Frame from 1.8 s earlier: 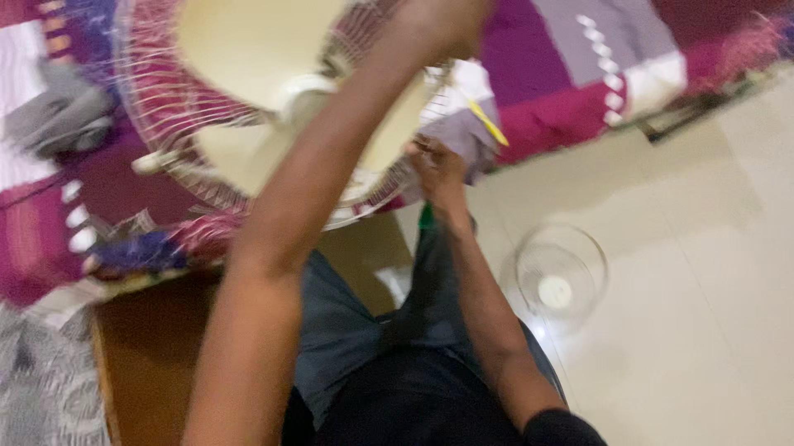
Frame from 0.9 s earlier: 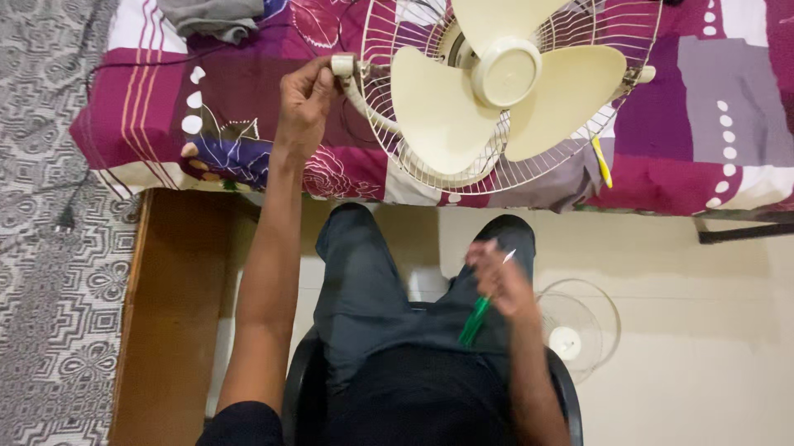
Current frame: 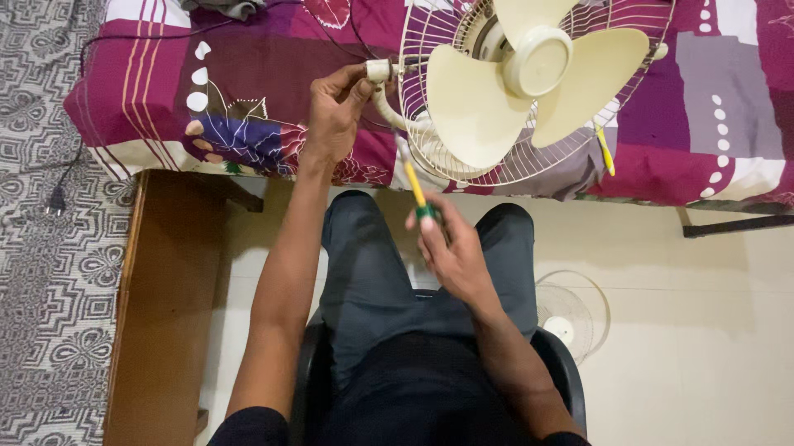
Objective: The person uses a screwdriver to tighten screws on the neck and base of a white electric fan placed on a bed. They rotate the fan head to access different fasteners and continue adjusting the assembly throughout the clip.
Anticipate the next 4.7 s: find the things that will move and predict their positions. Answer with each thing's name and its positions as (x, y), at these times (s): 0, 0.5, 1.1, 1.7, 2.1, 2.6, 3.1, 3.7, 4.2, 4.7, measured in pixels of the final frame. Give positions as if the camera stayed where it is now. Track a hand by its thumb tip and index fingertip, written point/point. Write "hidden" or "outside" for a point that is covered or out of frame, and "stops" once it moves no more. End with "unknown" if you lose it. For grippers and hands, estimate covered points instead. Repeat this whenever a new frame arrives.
white electric fan: (531, 69) (530, 77) (526, 73) (524, 78) (525, 79) (526, 84) stops
green and yellow screwdriver: (424, 212) (412, 187) (400, 184) (401, 187) (400, 183) (403, 192) (416, 193) (418, 198) (413, 206) (412, 205)
left hand: (371, 85)/(381, 68) (373, 93)/(383, 77) (368, 91)/(377, 75) (363, 97)/(373, 82) (366, 97)/(373, 80) (367, 108)/(371, 86) (375, 111)/(378, 89) (379, 134)/(378, 97) (377, 135)/(373, 98) (380, 135)/(372, 100)
right hand: (421, 223)/(418, 192) (406, 195)/(406, 167) (408, 188)/(390, 167) (416, 176)/(394, 198) (399, 184)/(382, 195) (406, 211)/(387, 194) (412, 202)/(412, 199) (412, 210)/(424, 186) (420, 229)/(413, 201) (411, 226)/(421, 187)

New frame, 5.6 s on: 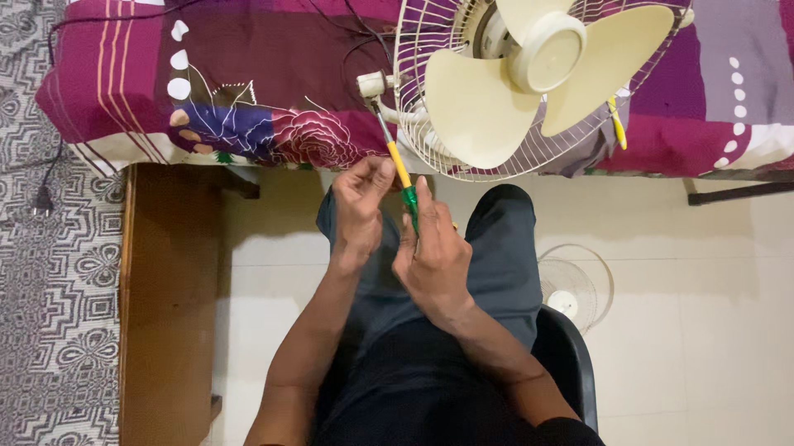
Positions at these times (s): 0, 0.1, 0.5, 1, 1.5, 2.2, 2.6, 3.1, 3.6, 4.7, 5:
right hand: (408, 218)/(422, 177) (407, 219)/(421, 177) (404, 221)/(417, 179) (407, 235)/(424, 190) (413, 237)/(399, 254) (399, 235)/(402, 243) (396, 233)/(407, 218) (404, 229)/(416, 210) (401, 231)/(420, 203) (417, 245)/(399, 244) (412, 241)/(404, 239)

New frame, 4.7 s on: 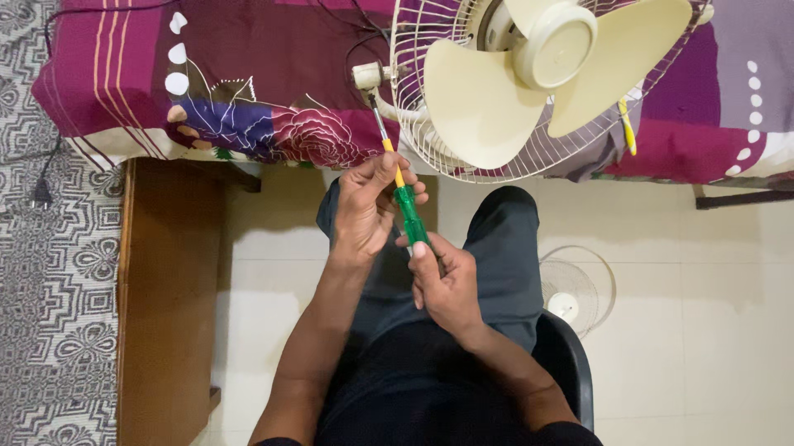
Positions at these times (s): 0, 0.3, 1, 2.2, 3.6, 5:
green and yellow screwdriver: (403, 193) (403, 194) (400, 192) (425, 187) (423, 200) (425, 202)
left hand: (386, 157)/(405, 167) (384, 157)/(404, 166) (376, 156)/(398, 164) (360, 55)/(396, 75) (356, 75)/(397, 95) (360, 76)/(398, 97)
right hand: (417, 249)/(399, 246) (412, 244)/(404, 242) (400, 245)/(412, 227) (428, 215)/(421, 227) (442, 217)/(409, 215) (452, 211)/(410, 209)

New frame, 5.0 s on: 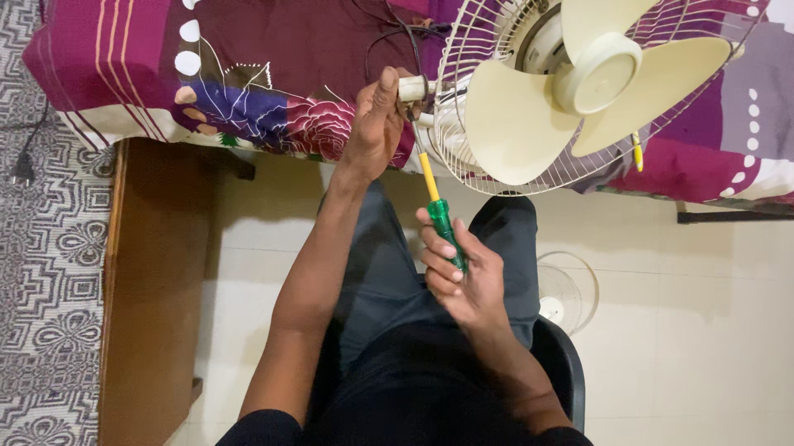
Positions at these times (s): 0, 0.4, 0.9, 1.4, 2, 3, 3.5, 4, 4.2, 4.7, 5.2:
green and yellow screwdriver: (437, 208) (432, 207) (431, 207) (429, 212) (430, 205) (433, 199) (433, 196) (429, 197) stops
left hand: (382, 76)/(416, 99) (375, 77)/(412, 95) (374, 77)/(411, 96) (374, 82)/(409, 104) (373, 74)/(407, 89) (369, 70)/(401, 91) (365, 70)/(400, 87) (362, 68)/(399, 84) (362, 66)/(400, 84) (402, 147)/(404, 149) (413, 156)/(412, 152)
right hand: (463, 219)/(421, 214) (440, 223)/(416, 207) (428, 223)/(433, 201) (449, 225)/(412, 215) (432, 222)/(417, 204) (435, 212)/(440, 187) (431, 210)/(448, 185) (427, 211)/(443, 191) (428, 210)/(442, 194) (423, 213)/(437, 194) (419, 214)/(433, 194)

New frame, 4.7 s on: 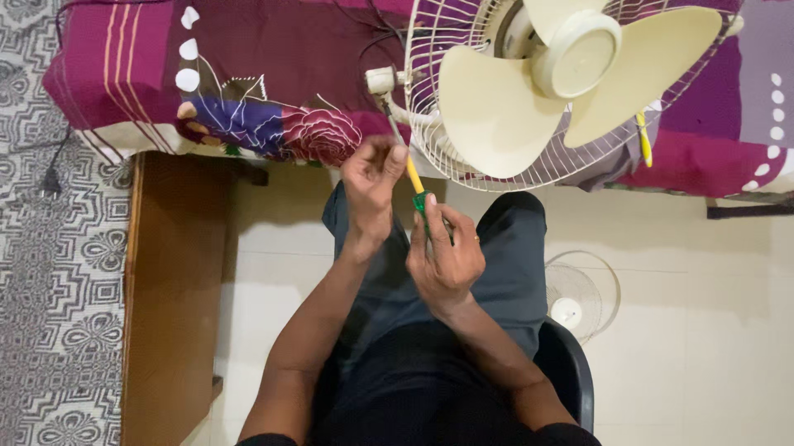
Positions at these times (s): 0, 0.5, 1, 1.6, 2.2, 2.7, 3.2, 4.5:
green and yellow screwdriver: (421, 199) (420, 198) (423, 195) (417, 196) (423, 197) (427, 200) (426, 203) (510, 192)
left hand: (397, 149)/(401, 150) (408, 156)/(408, 153) (405, 153)/(413, 150) (399, 153)/(413, 149) (375, 106)/(385, 108) (377, 109)/(386, 115) (369, 117)/(383, 120) (431, 203)/(430, 195)
right hand: (419, 213)/(431, 194) (417, 214)/(427, 193) (417, 214)/(424, 193) (415, 217)/(426, 196) (420, 215)/(433, 190) (426, 218)/(443, 194) (424, 221)/(441, 198) (479, 186)/(488, 191)

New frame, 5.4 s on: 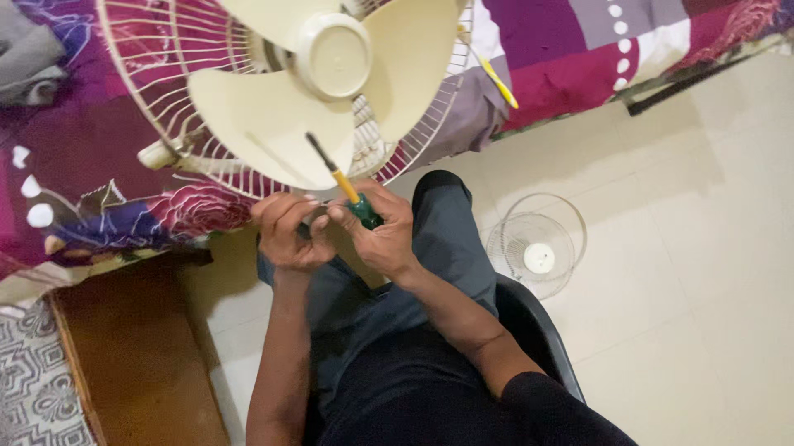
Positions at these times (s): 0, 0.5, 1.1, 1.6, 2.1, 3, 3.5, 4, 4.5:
white electric fan: (325, 64) (311, 61) (310, 73) (338, 56) (342, 54) (353, 45) (356, 33) (356, 41) (351, 34)
green and yellow screwdriver: (359, 204) (580, 46) (597, 32) (583, 23) stops
left hand: (322, 209)/(313, 204) (310, 217)/(300, 213) (312, 224)/(310, 222) (335, 202)/(331, 200) (338, 198)/(334, 194) (193, 166)/(193, 138) (206, 140)/(237, 133) (209, 148)/(249, 143) (207, 139)/(246, 112)
right hand: (333, 208)/(339, 199) (557, 45)/(554, 47) (581, 28)/(590, 29) (581, 26)/(593, 12) (505, 19)/(484, 3) (465, 10)/outside (445, 101)/(410, 87) (470, 118)/(437, 102) (499, 126)/(456, 101)

